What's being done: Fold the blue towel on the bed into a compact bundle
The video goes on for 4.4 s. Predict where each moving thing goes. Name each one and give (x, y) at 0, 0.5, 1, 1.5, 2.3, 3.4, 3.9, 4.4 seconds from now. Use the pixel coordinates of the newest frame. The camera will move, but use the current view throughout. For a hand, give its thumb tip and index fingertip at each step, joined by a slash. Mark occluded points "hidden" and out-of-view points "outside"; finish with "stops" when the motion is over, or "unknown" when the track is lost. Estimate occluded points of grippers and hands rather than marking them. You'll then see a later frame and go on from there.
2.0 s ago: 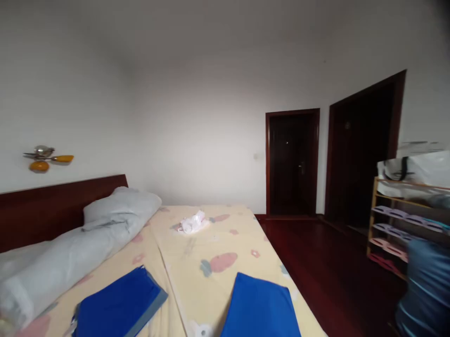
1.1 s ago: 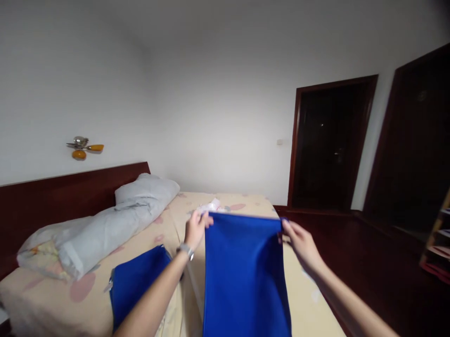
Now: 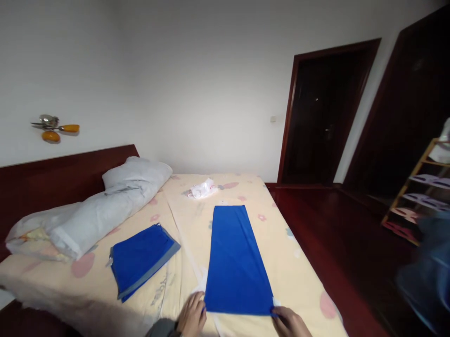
left hand: (204, 307)/(210, 303) (208, 307)/(213, 304) (210, 290)/(211, 290) (208, 294)/(210, 293) (212, 289)/(212, 289) (212, 283)/(213, 277) (217, 305)/(224, 289) (214, 273)/(214, 274)
right hand: (275, 314)/(269, 313) (280, 330)/(272, 327) (274, 302)/(272, 305) (274, 303)/(273, 306) (269, 294)/(274, 303) (270, 289)/(273, 292) (268, 311)/(260, 296) (269, 278)/(267, 283)

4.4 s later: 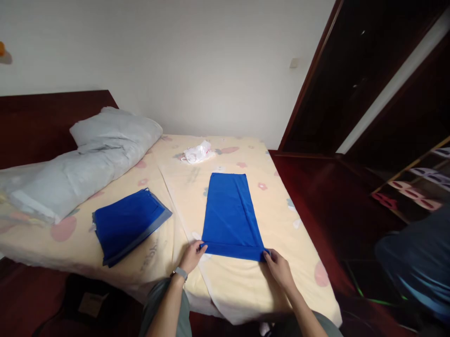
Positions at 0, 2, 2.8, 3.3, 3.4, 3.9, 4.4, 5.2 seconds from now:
blue towel: (231, 215) (232, 212) (231, 206) (232, 212) (233, 215) stops
left hand: (206, 245)/(206, 245) (200, 247)/(209, 238) (206, 231)/(206, 231) (206, 227)/(205, 235) (206, 229)/(204, 238) (209, 234)/(203, 236) (207, 232)/(205, 229) (209, 234)/(204, 237)
right hand: (266, 251)/(262, 253) (262, 253)/(259, 247) (260, 231)/(258, 237) (260, 235)/(260, 244) (260, 238)/(261, 247) (259, 240)/(261, 237) stops

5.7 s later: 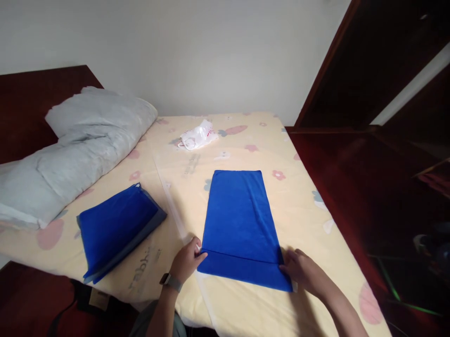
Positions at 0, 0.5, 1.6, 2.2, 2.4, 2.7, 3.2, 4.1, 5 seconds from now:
blue towel: (240, 227) (240, 225) (240, 215) (240, 214) (240, 214) (240, 216) (240, 214) (240, 221) (240, 223)
left hand: (204, 252)/(201, 249) (206, 271)/(222, 258) (204, 245)/(208, 235) (204, 248)/(215, 236) (203, 246)/(215, 236) (206, 251)/(217, 240) (205, 244)/(210, 234) (206, 237)/(203, 244) (215, 261)/(224, 249)
right hand: (284, 266)/(288, 268) (276, 283)/(268, 269) (278, 244)/(280, 238) (276, 240)/(277, 238) (276, 240)/(277, 236) (282, 245)/(282, 239) (280, 248)/(275, 239) (278, 243)/(279, 243) (276, 266)/(267, 248)

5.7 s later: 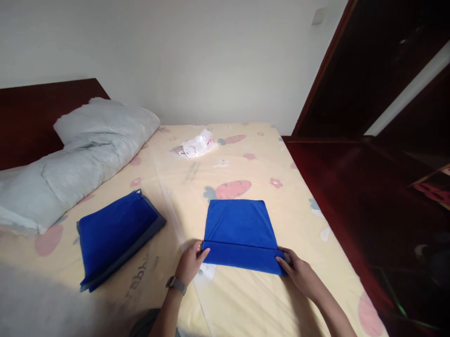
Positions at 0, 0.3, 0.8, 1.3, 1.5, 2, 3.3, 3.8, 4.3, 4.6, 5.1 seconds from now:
blue towel: (240, 236) (241, 236) (241, 234) (241, 244) (242, 242) (241, 238) (242, 247) (245, 252) (244, 251) (243, 242) (242, 238)
left hand: (207, 247)/(206, 248) (205, 244)/(205, 254) (206, 245)/(203, 246) (205, 250)/(205, 246) (211, 263)/(217, 253) (204, 263)/(216, 248) (207, 244)/(205, 238) (207, 246)/(207, 246) (207, 270)/(220, 249) (208, 254)/(211, 244) (211, 241)/(209, 238)
right hand: (279, 254)/(278, 249) (278, 249)/(279, 249) (275, 248)/(274, 251) (276, 256)/(283, 264) (276, 263)/(277, 258) (277, 264)/(271, 253) (276, 250)/(283, 264) (279, 258)/(283, 259) (279, 281)/(268, 260) (281, 257)/(278, 245) (276, 248)/(276, 241)

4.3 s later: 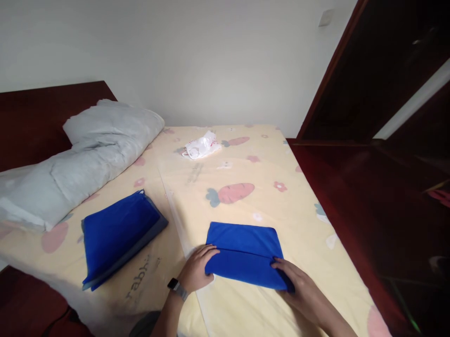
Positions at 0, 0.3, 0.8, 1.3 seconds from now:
blue towel: (245, 255) (244, 246) (244, 241) (244, 236)
left hand: (208, 273)/(222, 252) (209, 256)/(212, 246) (212, 244)/(211, 241) (210, 244)/(219, 227)
right hand: (281, 288)/(271, 266) (284, 263)/(281, 251) (279, 253)/(279, 246) (275, 253)/(272, 233)

